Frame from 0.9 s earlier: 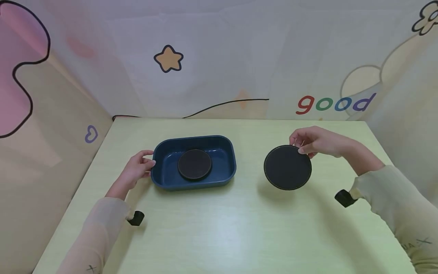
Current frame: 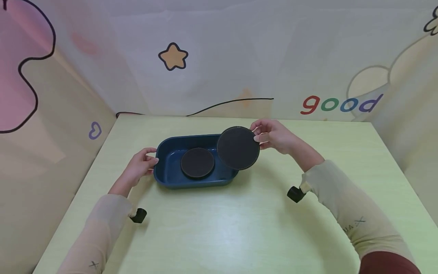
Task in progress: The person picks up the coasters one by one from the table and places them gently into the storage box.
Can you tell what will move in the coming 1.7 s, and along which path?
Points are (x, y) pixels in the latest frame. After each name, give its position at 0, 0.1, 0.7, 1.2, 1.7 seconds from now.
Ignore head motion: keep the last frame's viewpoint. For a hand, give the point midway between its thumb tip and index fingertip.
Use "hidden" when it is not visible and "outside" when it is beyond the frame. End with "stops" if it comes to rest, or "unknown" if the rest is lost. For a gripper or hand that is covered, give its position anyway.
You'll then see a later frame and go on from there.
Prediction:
round black coaster: (238, 148) (231, 148) (204, 154) (195, 159) (197, 160)
right hand: (252, 135) (246, 135) (221, 145) (212, 151) (213, 152)

